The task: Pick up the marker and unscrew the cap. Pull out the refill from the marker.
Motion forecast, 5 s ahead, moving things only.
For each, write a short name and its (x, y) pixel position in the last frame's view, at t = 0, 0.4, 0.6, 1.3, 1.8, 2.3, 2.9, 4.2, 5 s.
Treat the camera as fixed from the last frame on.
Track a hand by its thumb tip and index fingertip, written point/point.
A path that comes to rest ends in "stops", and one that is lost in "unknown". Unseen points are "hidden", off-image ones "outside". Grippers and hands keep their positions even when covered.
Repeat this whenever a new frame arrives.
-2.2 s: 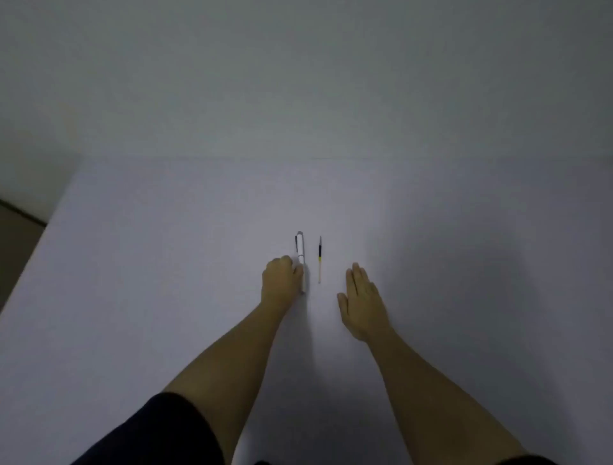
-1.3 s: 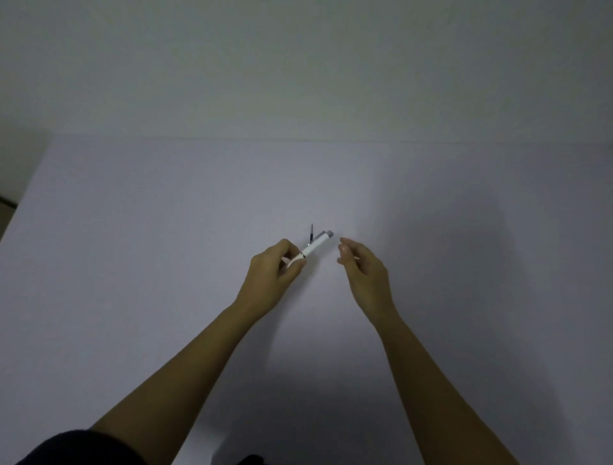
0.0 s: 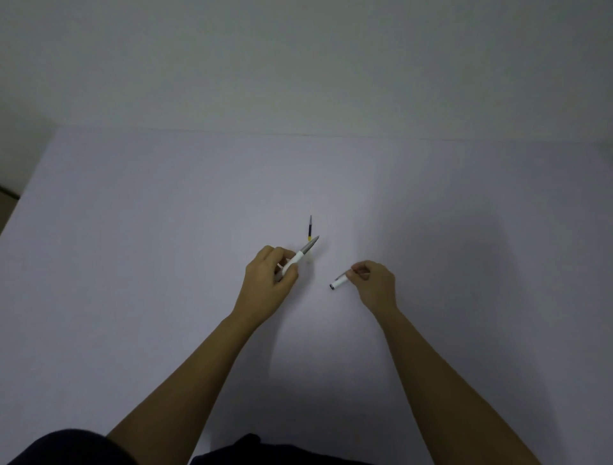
white marker barrel: (291, 263) (290, 259) (294, 260) (298, 262) (302, 264) (303, 263) (303, 261) (303, 254) (307, 253)
silver conical marker tip: (309, 245) (311, 242) (324, 252) (329, 259) (330, 262) (338, 258) (337, 257) (338, 245) (344, 235)
left hand: (292, 265)/(296, 262) (291, 261)/(297, 252) (297, 263)/(302, 250) (301, 265)/(305, 258) (305, 266)/(308, 262) (308, 265)/(311, 262) (306, 265)/(310, 262) (307, 257)/(311, 255) (315, 253)/(318, 251)
right hand: (350, 272)/(354, 271) (356, 251)/(354, 248) (344, 236)/(331, 237) (333, 252)/(325, 251) (332, 256)/(324, 260) (335, 259)/(334, 252) (335, 251)/(335, 254) (338, 240)/(338, 240) (341, 231)/(337, 229)

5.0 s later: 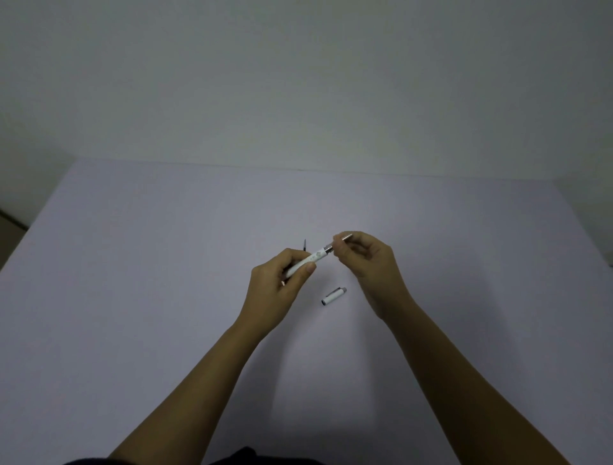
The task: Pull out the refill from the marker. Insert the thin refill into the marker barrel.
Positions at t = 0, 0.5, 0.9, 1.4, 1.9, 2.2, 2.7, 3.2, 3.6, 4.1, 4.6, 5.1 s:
white marker barrel: (305, 263) (316, 262) (315, 278) (301, 266) (297, 263) (301, 263) (304, 263) (291, 262) (283, 239) (284, 242) (281, 252) (301, 253)
silver conical marker tip: (336, 244) (333, 234) (361, 212) (340, 311) (336, 304) (337, 303) (342, 305) stops
white refill with black tip: hidden hidden (324, 255) (308, 239) (303, 235) (307, 237) (311, 241) (329, 238) (322, 254) (322, 260) stops
thin black and yellow refill: (305, 246) (305, 246) (305, 246) (305, 246) (305, 246) (305, 246) (305, 246) (305, 246) (305, 246) (300, 239) (305, 207) (324, 201)
left hand: (312, 262)/(314, 260) (318, 267)/(317, 259) (317, 284)/(311, 284) (304, 269)/(300, 273) (301, 265)/(298, 269) (305, 266)/(302, 271) (309, 267)/(304, 268) (295, 263)/(289, 266) (285, 240)/(283, 243) (287, 244)/(283, 247) (285, 254)/(282, 256) (304, 257)/(302, 255)
right hand: (334, 243)/(331, 241) (338, 231)/(332, 212) (360, 217)/(360, 208) (341, 305)/(344, 307) (339, 298)/(346, 300) (343, 299)/(347, 299) (314, 238)/(310, 230) (331, 219)/(333, 216) (321, 246)/(327, 247) (306, 241)/(311, 241) (310, 215)/(313, 208) (328, 196)/(332, 182)

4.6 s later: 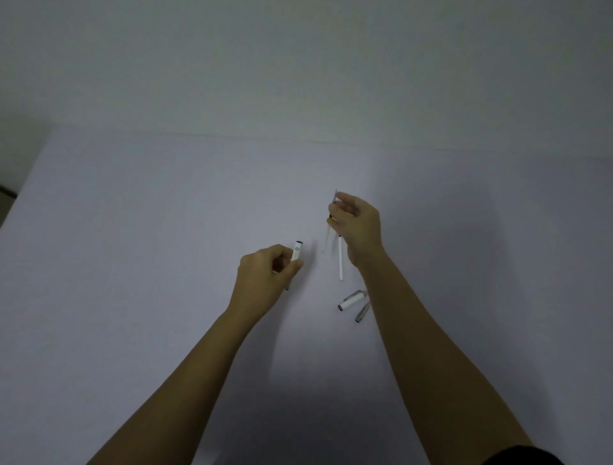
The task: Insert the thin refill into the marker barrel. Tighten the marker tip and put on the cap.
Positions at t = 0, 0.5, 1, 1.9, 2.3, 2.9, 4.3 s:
white marker barrel: (295, 256) (320, 270) (314, 267) (312, 262) (313, 255) (306, 258) (322, 283)
silver conical marker tip: (362, 313) (362, 313) (362, 313) (362, 313) (360, 309) (362, 308) (405, 250)
thin black and yellow refill: (329, 220) (372, 261) (391, 371) (376, 325) (366, 284) (352, 280) (401, 375)
left hand: (300, 259)/(296, 261) (324, 277)/(321, 272) (315, 274)/(315, 260) (312, 274)/(312, 265) (311, 268)/(311, 258) (304, 272)/(303, 261) (311, 296)/(315, 290)
right hand: (330, 208)/(335, 197) (360, 198)/(367, 180) (363, 213)/(367, 201) (382, 285)/(387, 279) (363, 316)/(374, 298) (353, 310)/(366, 297) (417, 239)/(428, 235)

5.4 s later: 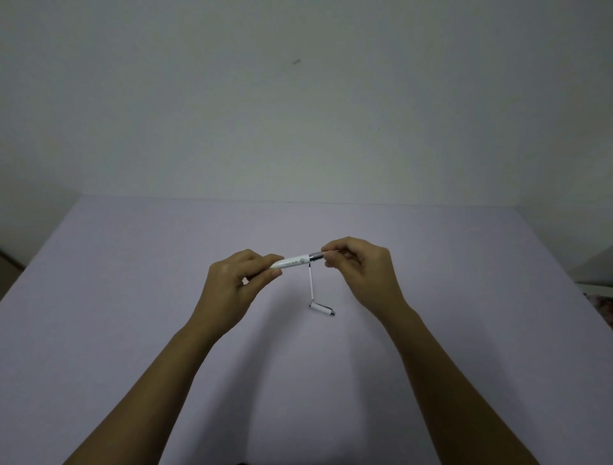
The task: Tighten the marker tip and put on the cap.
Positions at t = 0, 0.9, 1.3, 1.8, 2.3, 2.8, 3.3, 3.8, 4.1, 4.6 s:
left hand: (276, 268)/(282, 255) (274, 273)/(279, 268) (275, 270)/(278, 263) (277, 266)/(280, 260) stops

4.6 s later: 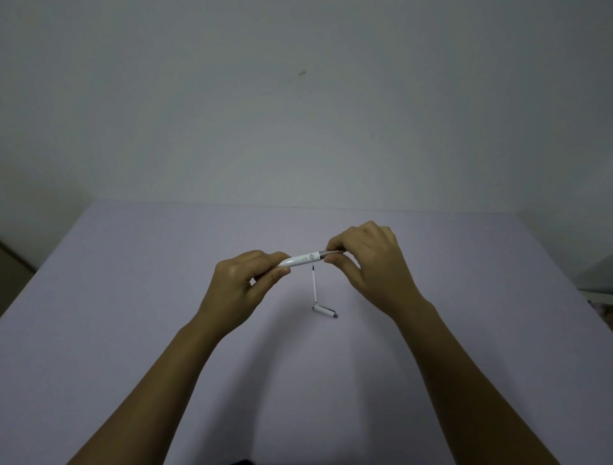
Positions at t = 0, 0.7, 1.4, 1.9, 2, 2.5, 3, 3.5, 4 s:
white marker barrel: (297, 261) (286, 258) (276, 257) (272, 267) (276, 268) (279, 272) (288, 281) (289, 274) (286, 284)
white marker cap with clip: (325, 312) (325, 312) (322, 312) (333, 268) (334, 263) (330, 261) (315, 267) (297, 253) (288, 269)
silver conical marker tip: (330, 253) (319, 246) (303, 245) (300, 258) (305, 259) (306, 265) hidden hidden hidden
left hand: (285, 264)/(289, 257) (276, 264)/(280, 255) (268, 262)/(272, 254) (264, 272)/(269, 265) (266, 274)/(272, 266) (269, 278)/(275, 269) (282, 291)/(284, 284) (290, 284)/(284, 296) (289, 292)/(286, 298)
right hand: (326, 250)/(331, 251) (349, 235)/(335, 233) (327, 313)/(329, 307) (339, 268)/(331, 258) (341, 262)/(331, 252) (337, 259)/(324, 252) (322, 258)/(308, 255) (326, 280)/(335, 270) (329, 304)/(338, 285)

